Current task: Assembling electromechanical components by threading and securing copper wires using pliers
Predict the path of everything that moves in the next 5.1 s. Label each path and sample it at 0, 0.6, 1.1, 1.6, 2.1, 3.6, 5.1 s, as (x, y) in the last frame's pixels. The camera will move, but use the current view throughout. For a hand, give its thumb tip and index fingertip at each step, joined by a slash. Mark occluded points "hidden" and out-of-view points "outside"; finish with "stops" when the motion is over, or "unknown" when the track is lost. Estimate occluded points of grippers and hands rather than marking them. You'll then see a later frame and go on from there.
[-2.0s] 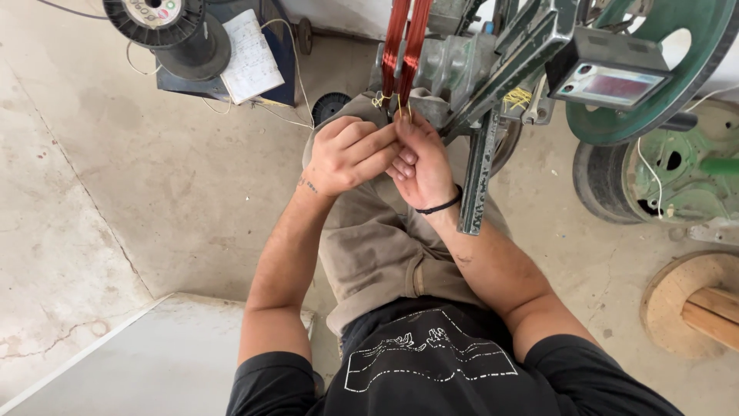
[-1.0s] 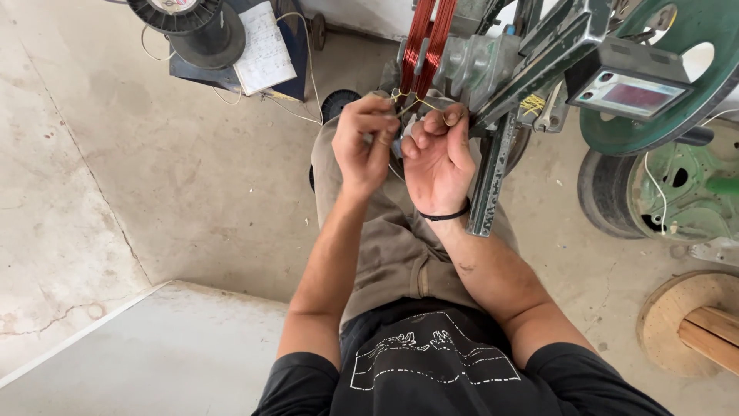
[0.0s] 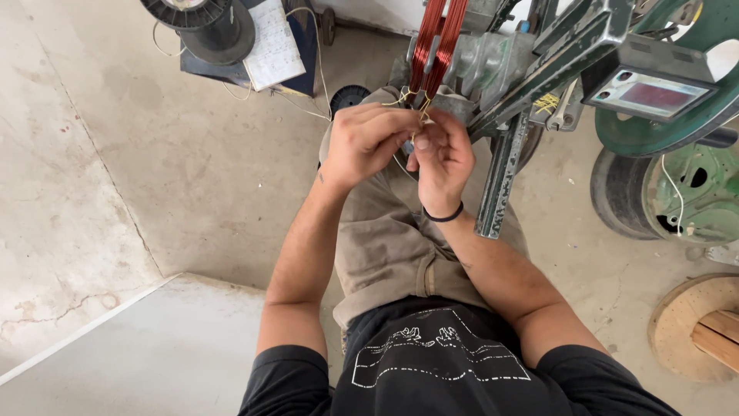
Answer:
red copper wire coils: (435, 46) (435, 46) (435, 46) (435, 46) (435, 46) (486, 49) (464, 69)
metal winding arm with stepped coil form: (513, 113) (513, 113) (513, 113) (513, 113) (513, 113) (579, 114) (549, 119)
yellow tie wire ends: (424, 116) (424, 116) (423, 114) (424, 109) (423, 118) (437, 113) (446, 109)
left hand: (412, 126)/(422, 123) (422, 129)/(423, 125) (420, 148)/(421, 138) (420, 152)/(422, 144) (418, 132)/(414, 130) (435, 122)/(447, 123) (459, 118)/(447, 134)
right hand: (424, 138)/(432, 112) (435, 121)/(429, 118) (438, 124)/(428, 124) (435, 120)/(421, 132) (442, 132)/(431, 131) (625, 152)/(622, 144) (559, 218)/(542, 196)

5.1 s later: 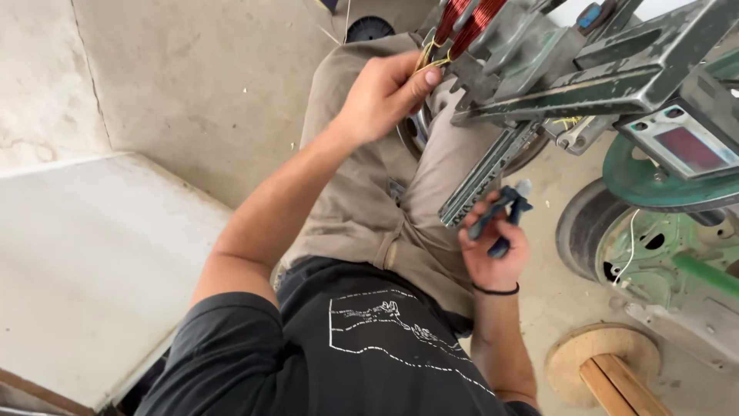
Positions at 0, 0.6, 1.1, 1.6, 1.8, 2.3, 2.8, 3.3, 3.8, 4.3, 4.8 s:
blue-handled cutting pliers: (503, 213) (438, 100) (431, 94) (410, 93) (416, 90) (396, 94) (445, 179) (509, 230) (522, 242) (517, 235) (499, 235)
red copper wire coils: (466, 23) (466, 23) (466, 23) (466, 23) (466, 23) (466, 23) (466, 23) (466, 23) outside (453, 17) outside
metal winding arm with stepped coil form: (537, 113) (537, 113) (537, 113) (537, 113) (537, 113) (537, 113) (537, 113) (537, 113) (503, 79) (512, 105) (541, 69)
yellow tie wire ends: (430, 60) (422, 47) (417, 45) (403, 38) (399, 43) (378, 51) (487, 265) (515, 168) hidden hidden hidden
left hand: (438, 74)/(422, 90) (410, 55)/(404, 94) (406, 57)/(398, 94) (384, 47)/(377, 87) (379, 49)/(375, 87) (368, 49)/(363, 85) (476, 262)/(473, 255) (514, 172)/(486, 173) (528, 115)/(544, 66) (492, 149)/(497, 132) (440, 75)/(448, 64)
right hand: (500, 223)/(495, 197) (412, 134)/(410, 103) (409, 125)/(408, 97) (400, 131)/(396, 104) (401, 126)/(402, 87) (394, 135)/(382, 100) (427, 215)/(425, 206) (488, 234)/(501, 214) (508, 248)/(520, 223) (501, 248)/(511, 219) (487, 239)/(493, 212)

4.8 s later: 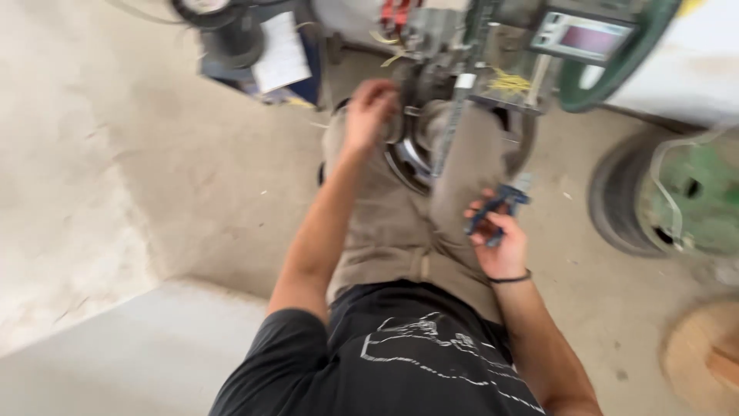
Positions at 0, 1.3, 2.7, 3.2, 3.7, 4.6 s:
blue-handled cutting pliers: (501, 208) (387, 175) (409, 184) (409, 186) (418, 185) (433, 138)
red copper wire coils: (395, 16) outside outside (371, 3) (384, 5) (384, 5)
metal winding arm with stepped coil form: (468, 64) (411, 19) (440, 29) (438, 45) (453, 44) (453, 44)
yellow tie wire ends: (393, 55) (344, 16) (357, 51) (364, 54) (374, 52) (366, 47)
left hand: (394, 100)/(396, 90) (341, 34)/(344, 22) (378, 58)/(354, 35) (372, 60)/(367, 53) (391, 74)/(353, 19) (359, 58)/(376, 69)
right hand: (491, 215)/(488, 191) (388, 194)/(379, 154) (416, 205)/(397, 178) (418, 209)/(395, 177) (428, 211)/(402, 176) (439, 162)/(421, 144)

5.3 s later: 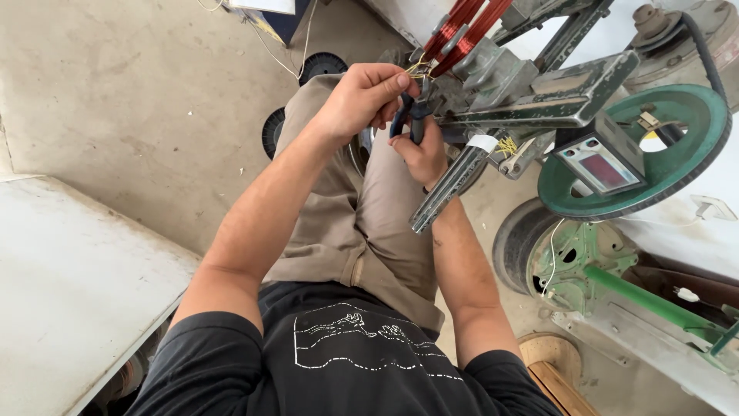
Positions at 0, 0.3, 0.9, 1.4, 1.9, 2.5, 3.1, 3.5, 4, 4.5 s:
blue-handled cutting pliers: (416, 111) (414, 112) (410, 110) (410, 107) (431, 195) (485, 247) (593, 174) hidden hidden hidden
red copper wire coils: (464, 35) (464, 35) (464, 35) (464, 35) (464, 35) (464, 35) (461, 21) (458, 33) (489, 19) (489, 19)
metal winding arm with stepped coil form: (508, 113) (508, 113) (508, 113) (508, 113) (508, 113) (508, 113) (510, 87) (513, 84) (486, 101) (486, 101)
yellow tie wire ends: (417, 70) (414, 71) (409, 77) (405, 76) (430, 170) (515, 134) hidden hidden hidden hidden
left hand: (405, 78)/(412, 96) (402, 79)/(410, 97) (396, 81)/(403, 99) (395, 83)/(406, 95) (423, 172)/(428, 169) (504, 155)/(520, 140) (445, 141)/(444, 112) (450, 152)/(443, 127) (460, 217)/(452, 218) (417, 204)/(427, 203)
right hand: (400, 141)/(401, 118) (402, 141)/(395, 123) (400, 138)/(397, 115) (394, 135)/(388, 112) (416, 222)/(410, 202) (472, 263)/(474, 234) (572, 166)/(594, 154) (592, 137)/(610, 134) (468, 199)/(455, 203) (406, 213)/(397, 209)

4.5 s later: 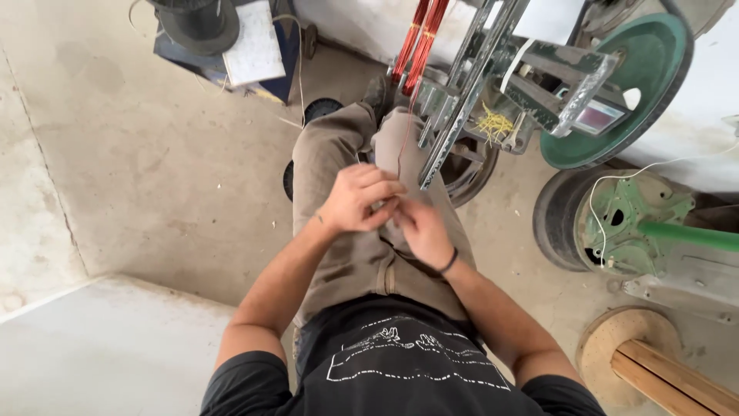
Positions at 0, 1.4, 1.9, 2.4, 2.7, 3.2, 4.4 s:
left hand: (396, 200)/(406, 196) (420, 83)/(422, 89) (400, 50)/(401, 27) (405, 49)/(399, 27) (414, 45)/(410, 23) (413, 69)/(406, 38) (413, 65)/(399, 39)
right hand: (398, 213)/(388, 211) (385, 45)/(363, 25) (410, 90)/(390, 96) (512, 54)/(537, 56) (481, 39)/(486, 48) (470, 61)/(409, 44) (484, 34)/(450, 35)

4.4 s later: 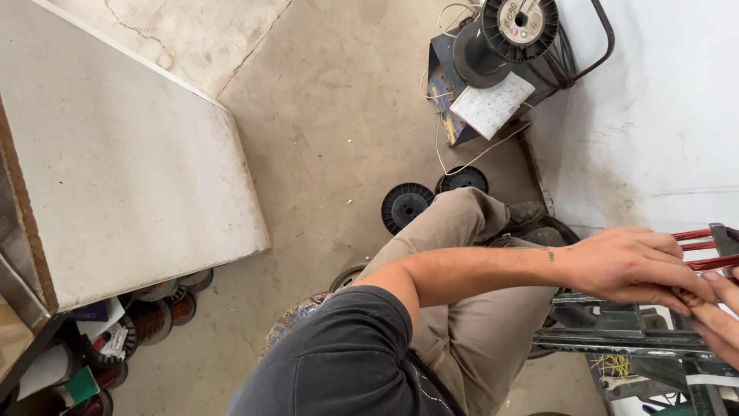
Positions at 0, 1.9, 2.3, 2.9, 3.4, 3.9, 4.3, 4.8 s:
red copper wire coils: (700, 250) (691, 234) (719, 234) (711, 261) (687, 254) (646, 246) (658, 250) (657, 248)
metal winding arm with stepped coil form: (658, 337) (673, 303) (695, 320) (689, 338) (662, 318) (645, 311) (643, 305) (667, 319)
left hand: (678, 309)/(700, 290) (668, 263)/(699, 269) (696, 263)/(711, 265) (734, 299)/outside outside/(718, 280) (693, 272)/(665, 280) (679, 280)/(645, 285) (641, 242)/(640, 232)
right hand: (707, 321)/(688, 294) outside (571, 402)/(578, 395) (609, 340)/(641, 337) (617, 338)/(605, 335) (593, 327)/(642, 342) (632, 317)/(631, 297) (593, 346)/(621, 330)

